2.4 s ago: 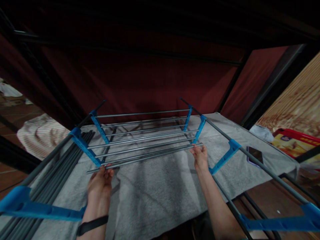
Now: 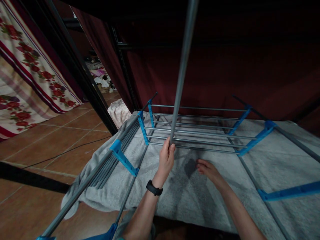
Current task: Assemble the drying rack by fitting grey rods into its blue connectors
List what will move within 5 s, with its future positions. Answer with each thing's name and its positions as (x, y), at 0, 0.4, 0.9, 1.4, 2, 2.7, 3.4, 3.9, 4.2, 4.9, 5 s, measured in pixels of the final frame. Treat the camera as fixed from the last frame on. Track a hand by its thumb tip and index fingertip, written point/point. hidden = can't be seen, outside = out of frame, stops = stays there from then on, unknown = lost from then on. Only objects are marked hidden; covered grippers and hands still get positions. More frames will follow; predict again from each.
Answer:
grey metal rod: (178, 100) (210, 133) (188, 149) (182, 151) (183, 153) (184, 154) (192, 156) (195, 155) (196, 155) stops
left hand: (172, 145)/(173, 137) (176, 148)/(178, 142) (171, 152)/(175, 149) (171, 153)/(174, 151) (172, 154)/(173, 152) (171, 155)/(173, 154) (165, 155)/(168, 153) (157, 154)/(156, 152) (155, 152)/(153, 148) (155, 146)/(151, 145) (155, 146)/(152, 145)
right hand: (198, 165)/(197, 162) (203, 162)/(202, 159) (215, 158)/(215, 154) (228, 155)/(230, 154) (231, 155)/(236, 156) (236, 156)/(238, 157) (244, 160)/(245, 161) (246, 163)/(248, 162) stops

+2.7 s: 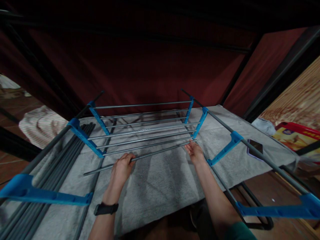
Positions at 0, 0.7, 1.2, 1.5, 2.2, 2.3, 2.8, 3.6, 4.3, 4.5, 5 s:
grey metal rod: (147, 155) (156, 154) (158, 153) (160, 151) (158, 150) (158, 150) (158, 150) (153, 148) (153, 134) (153, 134) (150, 133)
left hand: (134, 161)/(136, 159) (126, 164)/(130, 160) (115, 166)/(115, 164) (113, 165)/(109, 161) (110, 158)/(104, 159) (110, 158)/(105, 158) (111, 159)/(108, 158) (110, 159)/(107, 157) (113, 154)/(113, 151) (114, 154)/(115, 150) (109, 151)/(109, 148)
right hand: (190, 142)/(192, 142) (196, 143)/(197, 143) (198, 145)/(199, 143) (199, 145)/(199, 143) (199, 145)/(199, 143) (199, 145)/(199, 143) (197, 146)/(198, 144) (191, 137)/(194, 138) (193, 115)/(193, 115) stops

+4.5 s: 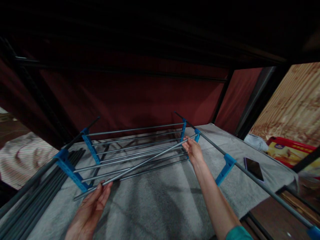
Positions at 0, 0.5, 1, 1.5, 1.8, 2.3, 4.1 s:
grey metal rod: (147, 161) (144, 160) (146, 152) (146, 145) (147, 146) (148, 147) (144, 145)
left hand: (103, 188)/(104, 183) (97, 185)/(97, 182) (90, 170)/(88, 171) (92, 153)/(92, 155) (94, 151)/(90, 152) (97, 154)/(86, 153) (64, 161)/(62, 162)

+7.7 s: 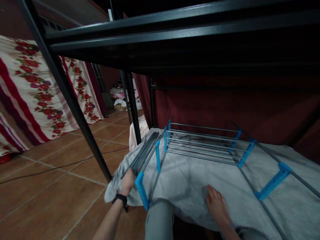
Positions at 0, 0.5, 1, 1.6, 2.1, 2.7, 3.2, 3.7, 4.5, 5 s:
grey metal rod: hidden (138, 174) (202, 199) (207, 173) (205, 171) (200, 168) (202, 168) stops
right hand: (210, 197)/(205, 188) (215, 191)/(213, 186) (240, 185)/(237, 183) (237, 177)/(238, 176) (234, 179)/(234, 176) (237, 176)/(238, 174) (243, 177)/(246, 177) (242, 177)/(244, 178) (239, 178)/(240, 178) (237, 178)/(238, 177)

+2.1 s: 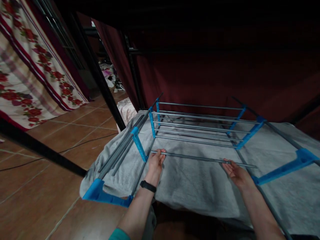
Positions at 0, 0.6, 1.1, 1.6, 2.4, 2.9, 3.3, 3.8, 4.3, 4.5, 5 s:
left hand: (161, 151)/(160, 151) (161, 150)/(160, 149) (161, 148)/(161, 148) (168, 153)/(168, 152) (171, 154)/(171, 154) (173, 155)/(173, 154) (176, 151)/(174, 151) (161, 148)/(160, 148) (162, 149)/(161, 150) (162, 149)/(156, 148) (167, 157)/(171, 153)
right hand: (229, 164)/(230, 162) (234, 162)/(236, 160) (241, 163)/(245, 164) (240, 163)/(242, 164) (236, 165)/(238, 165) (234, 164)/(235, 163) (235, 165)/(236, 164) (237, 167)/(238, 166) (234, 166)/(235, 164) (236, 166)/(236, 164) (237, 166)/(238, 165)

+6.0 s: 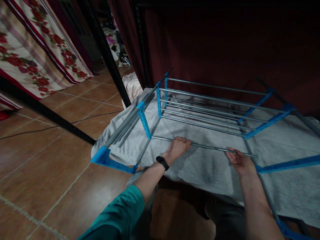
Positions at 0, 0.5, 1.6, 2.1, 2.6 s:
left hand: (190, 147)/(190, 145) (189, 148)/(192, 147) (187, 146)/(190, 146) (191, 152)/(195, 149) (191, 154)/(195, 150)
right hand: (235, 153)/(237, 151) (235, 154)/(236, 150) (238, 152)/(240, 150) (237, 157)/(241, 155) (238, 157)/(241, 156)

